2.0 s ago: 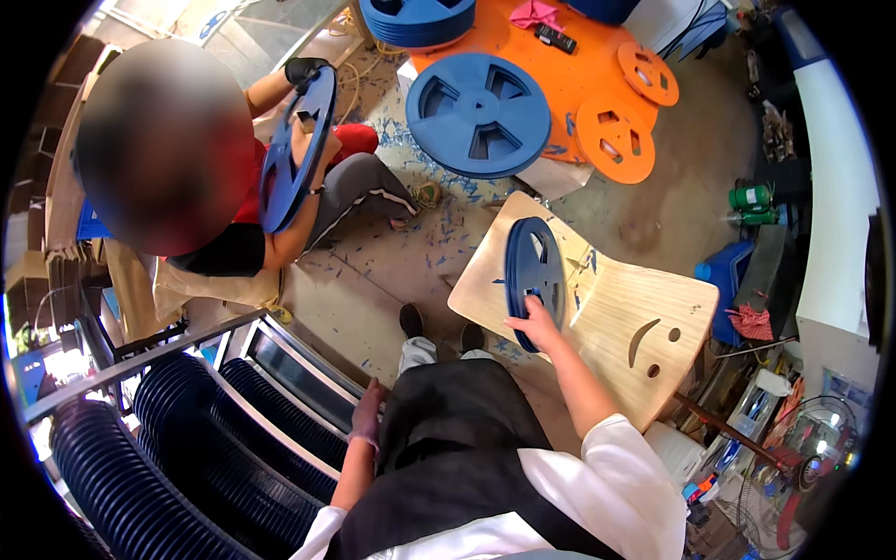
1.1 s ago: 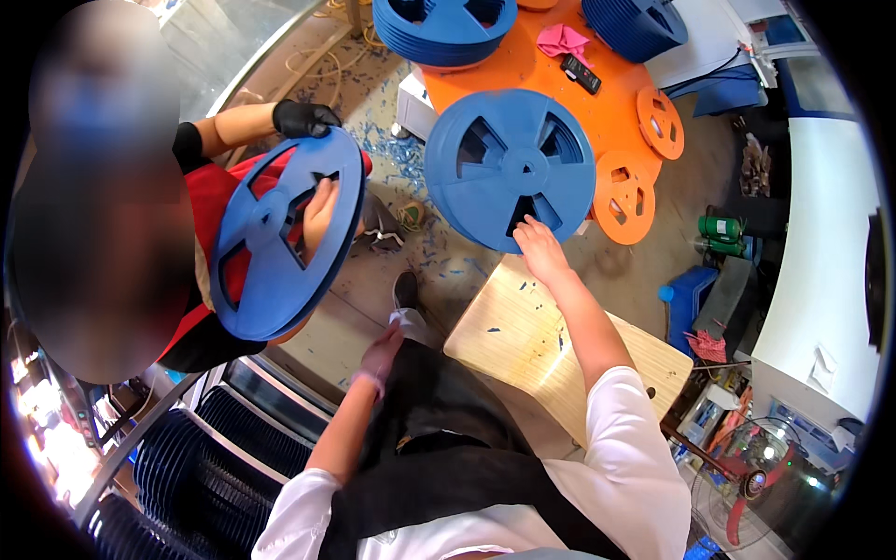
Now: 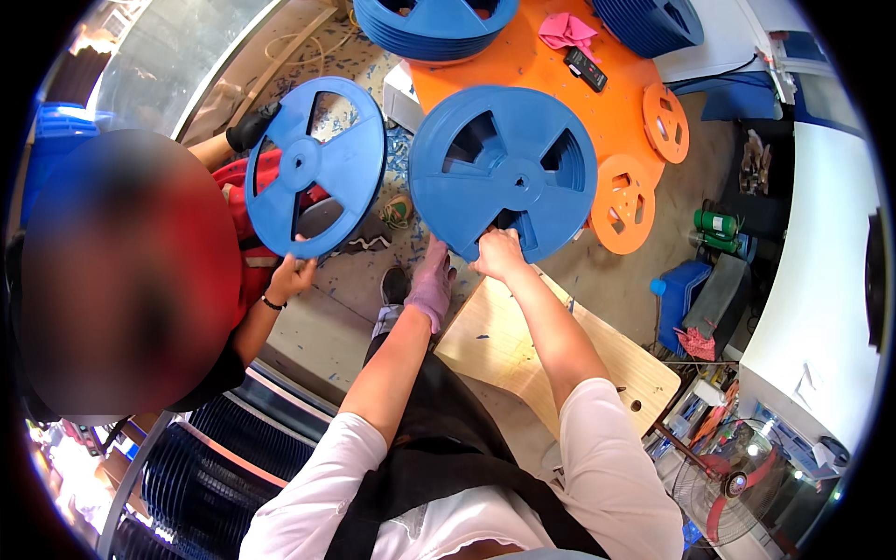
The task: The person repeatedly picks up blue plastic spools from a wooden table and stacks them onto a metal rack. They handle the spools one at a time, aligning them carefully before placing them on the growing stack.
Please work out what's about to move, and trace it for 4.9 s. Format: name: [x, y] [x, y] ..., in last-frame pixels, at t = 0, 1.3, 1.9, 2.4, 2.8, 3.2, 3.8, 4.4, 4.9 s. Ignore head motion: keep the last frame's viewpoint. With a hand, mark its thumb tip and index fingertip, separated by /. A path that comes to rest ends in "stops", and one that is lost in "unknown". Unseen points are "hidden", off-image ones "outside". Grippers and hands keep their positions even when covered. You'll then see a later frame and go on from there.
stack of blue plastic spools: [505, 176] [551, 440] [378, 498] [330, 496] [322, 506] [305, 518] [302, 524] [300, 522] [315, 523]
left hand: [439, 236]/[441, 231] [374, 419]/[379, 393] [338, 504]/[336, 477] [306, 519]/[301, 496] [307, 509]/[302, 490] [308, 509]/[304, 477] [330, 528]/[305, 506] [326, 515]/[307, 489] [317, 522]/[321, 500]
right hand: [475, 269]/[483, 238] [602, 381]/[592, 377] [456, 465]/[451, 475] [397, 490]/[399, 490] [376, 496]/[383, 496] [337, 504]/[346, 507] [368, 461]/[377, 488] [331, 498]/[348, 506] [331, 513]/[336, 505]

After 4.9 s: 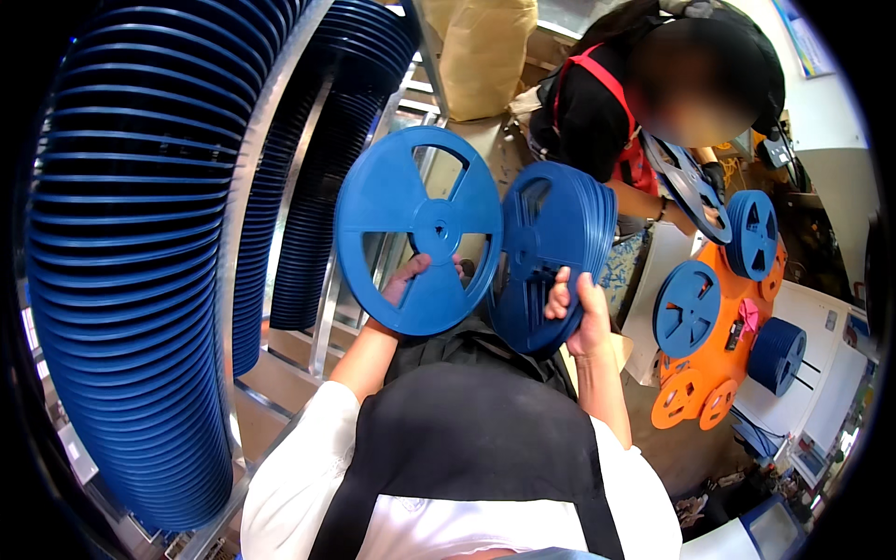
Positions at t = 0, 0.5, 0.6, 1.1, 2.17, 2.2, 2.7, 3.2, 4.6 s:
stack of blue plastic spools: [553, 256] [554, 259] [557, 252] [540, 259] [545, 262] [544, 264] [557, 256] [545, 258] [547, 275]
small bunch of blue plastic spools: [420, 231] [410, 233] [407, 230] [387, 248] [427, 234] [420, 234] [399, 240] [355, 247] [399, 224]
left hand: [427, 254]/[456, 254] [386, 243]/[434, 235] [380, 242]/[429, 231] [404, 266]/[407, 254] [432, 260]/[465, 260] [427, 259]/[462, 259] [382, 257]/[438, 254] [372, 275]/[398, 261] [384, 248]/[433, 240]
right hand: [584, 272]/[560, 275] [622, 286]/[586, 290] [621, 286]/[584, 290] [629, 299]/[594, 300] [569, 273]/[543, 279] [579, 277]/[551, 282] [632, 305]/[595, 303] [643, 303]/[611, 301] [545, 286]/[537, 287]

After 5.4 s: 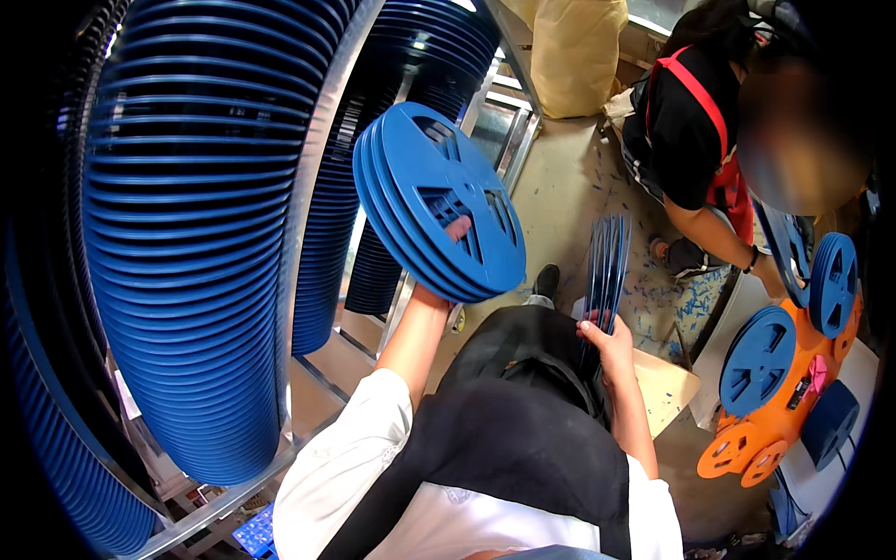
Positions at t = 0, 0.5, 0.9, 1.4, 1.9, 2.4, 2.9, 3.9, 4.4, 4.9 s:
stack of blue plastic spools: [606, 280] [586, 267] [582, 266] [578, 266] [578, 250] [541, 239] [521, 225] [573, 236] stops
small bunch of blue plastic spools: [441, 203] [416, 125] [413, 111] [410, 87] [394, 90] hidden hidden hidden hidden hidden
small bunch of blue plastic spools: hidden hidden hidden hidden hidden hidden hidden [428, 243] [405, 257] [407, 252]
left hand: [465, 223]/[462, 205] [427, 121]/[436, 117] [438, 115]/[438, 97] [444, 93]/[425, 69] [395, 112]/[417, 104] [439, 241]/[433, 232] [396, 246]/[380, 223] [415, 264]/[464, 256] [414, 274]/[442, 264] [419, 273]/[443, 264]
right hand: [583, 324]/[589, 316] [563, 319]/[571, 314] unknown

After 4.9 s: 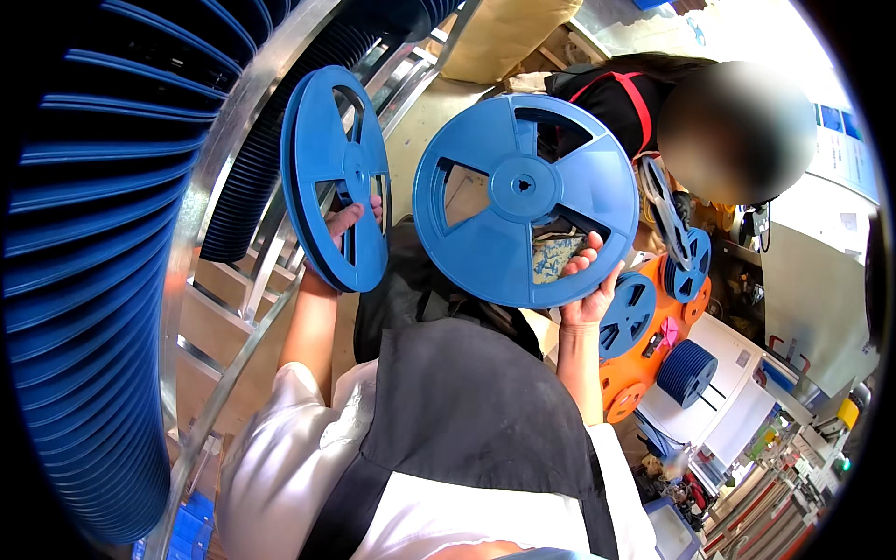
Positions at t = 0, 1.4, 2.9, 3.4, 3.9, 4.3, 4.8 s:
stack of blue plastic spools: [526, 199] [565, 218] [556, 207] [567, 204] [490, 160] [450, 156] [448, 162]
small bunch of blue plastic spools: [337, 179] [422, 167] [349, 170] [360, 159] [473, 163] [450, 156] [448, 162]
left hand: [356, 205]/[374, 199] [396, 190]/[457, 191] [324, 195]/[386, 177] [377, 186]/[404, 176] [493, 222]/[507, 217] [465, 199]/[485, 195] [439, 200]/[459, 191]
right hand: [625, 262]/[594, 232] [626, 279]/[586, 263] [634, 282]/[603, 263] [645, 283]/[612, 262] [466, 238]/[481, 226] [504, 243]/[520, 197] [555, 250]/[536, 243]

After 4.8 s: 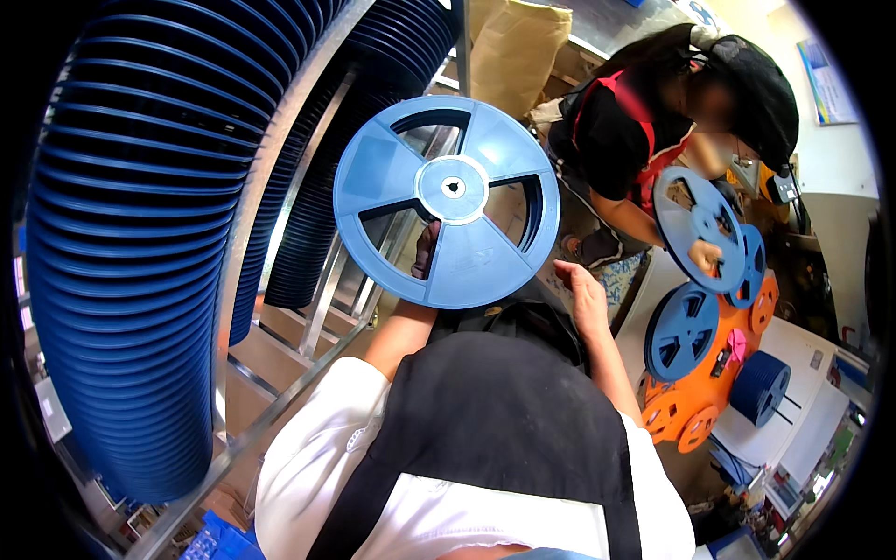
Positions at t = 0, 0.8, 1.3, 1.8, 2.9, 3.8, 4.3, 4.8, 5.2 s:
stack of blue plastic spools: [448, 200] [383, 184] [370, 134] [360, 118] hidden hidden hidden hidden hidden
small bunch of blue plastic spools: [448, 200] [383, 184] [370, 134] [360, 118] hidden hidden hidden hidden hidden
stack of blue plastic spools: [682, 332] [682, 332] [682, 332] [682, 332] [682, 332] [678, 313] [681, 309] [689, 335] [663, 317]
left hand: [444, 235]/[463, 225] [398, 198]/[406, 191] [389, 125]/[392, 127] [361, 92]/[368, 97] [399, 187]/[404, 188] [425, 224]/[425, 225] [444, 228]/[445, 220] [479, 237]/[475, 228] [506, 253]/[495, 250]
right hand: [573, 269]/[557, 266] [524, 292]/[510, 288] [511, 268]/[504, 268] [501, 258]/[495, 259] [513, 274]/[508, 271] [624, 340]/[635, 335] [626, 321]/[634, 317] [618, 359]/[632, 356] [612, 350]/[607, 346]

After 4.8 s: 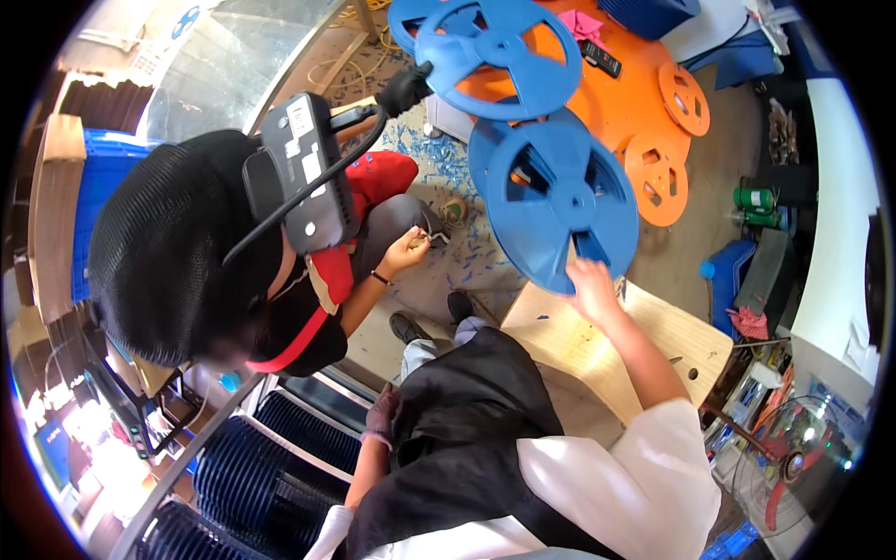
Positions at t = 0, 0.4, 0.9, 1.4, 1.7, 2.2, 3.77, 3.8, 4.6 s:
stack of blue plastic spools: [563, 206] [471, 376] [323, 471] [339, 489] [348, 484] [344, 515] [365, 461] [365, 461] [349, 508]
blue plastic spool: hidden hidden hidden hidden hidden hidden [384, 508] [385, 507] [378, 448]
left hand: [398, 393]/[393, 383] [412, 391]/[413, 381] [407, 451]/[408, 441] [394, 508]/[373, 507] [389, 511]/[371, 507] [382, 460]/[372, 454] [391, 506]/[396, 490] [391, 504]/[396, 491] [394, 464]/[379, 444]
right hand: [563, 297]/[568, 274] [524, 375]/[523, 364] [394, 424]/[384, 414] [376, 436]/[357, 424] [383, 438]/[361, 423] [400, 500]/[384, 472] [389, 420]/[385, 405] [386, 419]/[382, 406] [387, 499]/[378, 478]

